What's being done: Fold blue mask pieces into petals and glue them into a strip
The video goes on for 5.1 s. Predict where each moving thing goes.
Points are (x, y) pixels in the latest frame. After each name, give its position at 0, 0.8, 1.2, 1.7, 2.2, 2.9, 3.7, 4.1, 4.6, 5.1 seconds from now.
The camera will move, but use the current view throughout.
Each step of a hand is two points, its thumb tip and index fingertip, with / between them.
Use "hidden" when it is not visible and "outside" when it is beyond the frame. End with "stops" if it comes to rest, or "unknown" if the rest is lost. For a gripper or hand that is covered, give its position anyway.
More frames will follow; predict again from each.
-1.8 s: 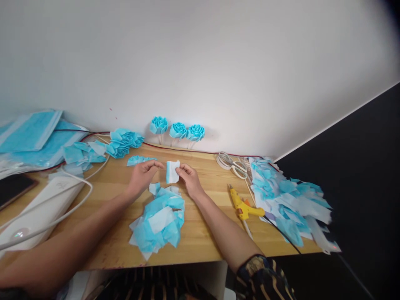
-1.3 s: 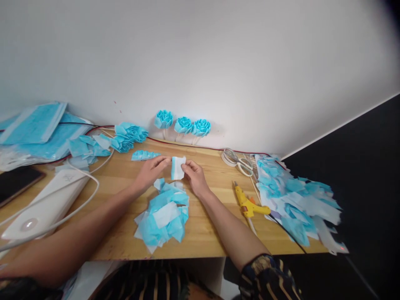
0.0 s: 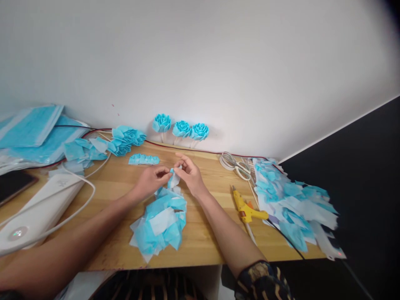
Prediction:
small blue and white mask piece: (174, 176) (169, 165) (168, 163) (166, 162) (168, 163) (169, 161) (168, 162) (170, 163) stops
left hand: (173, 174)/(170, 180) (168, 165)/(164, 171) (167, 164)/(163, 170) (166, 162)/(166, 167) (168, 164)/(166, 170) (169, 163)/(169, 166) (170, 166)/(170, 167) (174, 170)/(174, 165) (173, 167)/(172, 165) (172, 170)/(172, 169)
right hand: (175, 169)/(175, 154) (186, 159)/(186, 146) (174, 170)/(173, 159) (176, 169)/(176, 159) (181, 167)/(181, 155) (174, 174)/(170, 174) (175, 171)/(174, 170) (177, 168)/(178, 164) (181, 166)/(178, 158) (175, 172)/(176, 159)

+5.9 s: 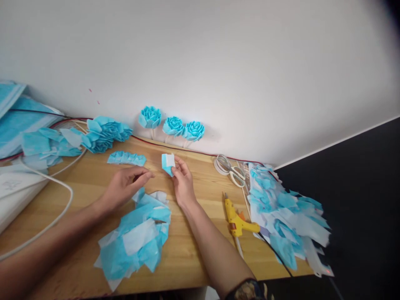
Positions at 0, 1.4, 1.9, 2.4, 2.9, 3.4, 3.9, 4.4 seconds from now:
small blue and white mask piece: (168, 163) (168, 165) (159, 168) (154, 166) (154, 166) (163, 170) (160, 179) (157, 182)
left hand: (153, 174)/(154, 178) (149, 171)/(148, 173) (157, 176)/(150, 184) (152, 171)/(141, 180) (150, 172)/(139, 180) (157, 175)/(159, 170) (156, 180)/(154, 185) (155, 178)/(152, 185)
right hand: (172, 167)/(173, 157) (173, 169)/(174, 159) (164, 173)/(167, 160) (167, 170)/(165, 158) (164, 173)/(164, 158) (160, 176)/(167, 154) (165, 172)/(165, 158) (164, 175)/(163, 175)

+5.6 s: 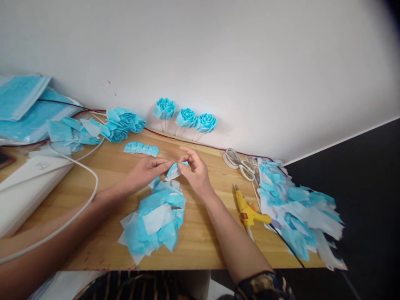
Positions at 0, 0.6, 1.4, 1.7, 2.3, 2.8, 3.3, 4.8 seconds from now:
small blue and white mask piece: (174, 172) (174, 169) (171, 169) (170, 170) (172, 163) (173, 164) (172, 169) (173, 156)
left hand: (173, 164)/(168, 176) (174, 167)/(172, 174) (173, 165)/(171, 171) (172, 162)/(169, 170) (170, 158)/(164, 168) (171, 157)/(171, 164) (174, 163)/(170, 168) (169, 158)/(169, 163)
right hand: (178, 164)/(179, 148) (180, 162)/(181, 146) (178, 164)/(177, 164) (179, 166)/(173, 166) (180, 161)/(181, 144) (177, 163)/(180, 147) (180, 162)/(178, 149) (175, 163)/(176, 163)

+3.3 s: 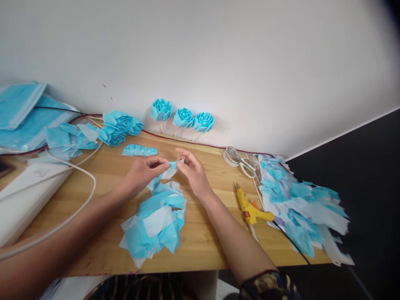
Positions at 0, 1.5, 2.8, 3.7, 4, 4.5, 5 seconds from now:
small blue and white mask piece: (171, 170) (171, 157) (174, 164) (173, 162) (174, 162) (171, 165) (173, 166)
right hand: (178, 162)/(176, 150) (173, 164)/(174, 164) (174, 162)/(177, 166) (176, 161)/(178, 163) (175, 162)/(177, 164) stops

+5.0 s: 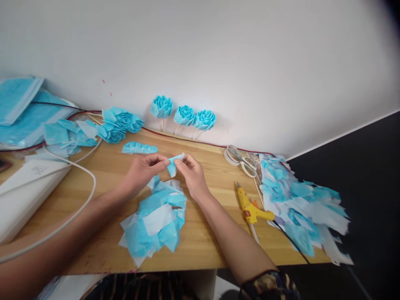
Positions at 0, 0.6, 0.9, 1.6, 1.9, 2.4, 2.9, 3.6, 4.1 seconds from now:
small blue and white mask piece: (174, 164) (173, 161) (174, 162) (170, 158) (169, 157) (171, 161) (172, 159) (174, 164) (169, 156)
yellow hot glue gun: (249, 208) (249, 208) (249, 208) (249, 208) (250, 208) (245, 187) (210, 171) (209, 171) (209, 174)
left hand: (172, 161)/(169, 166) (170, 159)/(167, 164) (169, 156)/(165, 167) (166, 157)/(162, 163) (167, 157)/(162, 163) (168, 158)/(162, 166) (167, 158)/(162, 166) (169, 162)/(163, 171) (166, 155)/(160, 163)
right hand: (176, 160)/(175, 161) (174, 160)/(174, 164) (175, 162)/(178, 169) (203, 166)/(195, 156) (265, 210)/(247, 190) (241, 193)/(240, 171) (209, 171)/(199, 157) (208, 171)/(199, 155) (204, 178)/(199, 159)

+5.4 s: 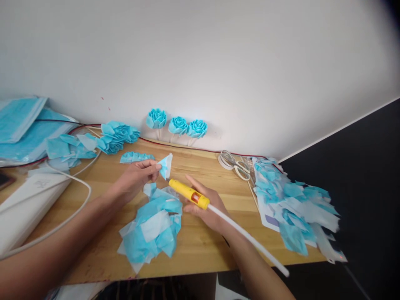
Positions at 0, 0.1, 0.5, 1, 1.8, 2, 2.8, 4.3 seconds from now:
small blue and white mask piece: (166, 167) (165, 166) (163, 163) (167, 168) (168, 169) (169, 169) (168, 170) (172, 177)
yellow hot glue gun: (189, 194) (192, 203) (230, 192) (234, 197) stops
left hand: (163, 165)/(156, 175) (162, 164)/(156, 174) (160, 163)/(154, 172) (163, 167)/(156, 177) (166, 168)/(163, 173) (167, 170)/(163, 174) (166, 168)/(159, 178) (171, 176)/(166, 180)
right hand: (182, 207)/(185, 175) (185, 220)/(185, 181) (238, 198)/(229, 179) (179, 181)/(185, 157) (168, 175)/(168, 158) (166, 178)/(166, 159) (176, 172)/(177, 154) (186, 164)/(185, 152)

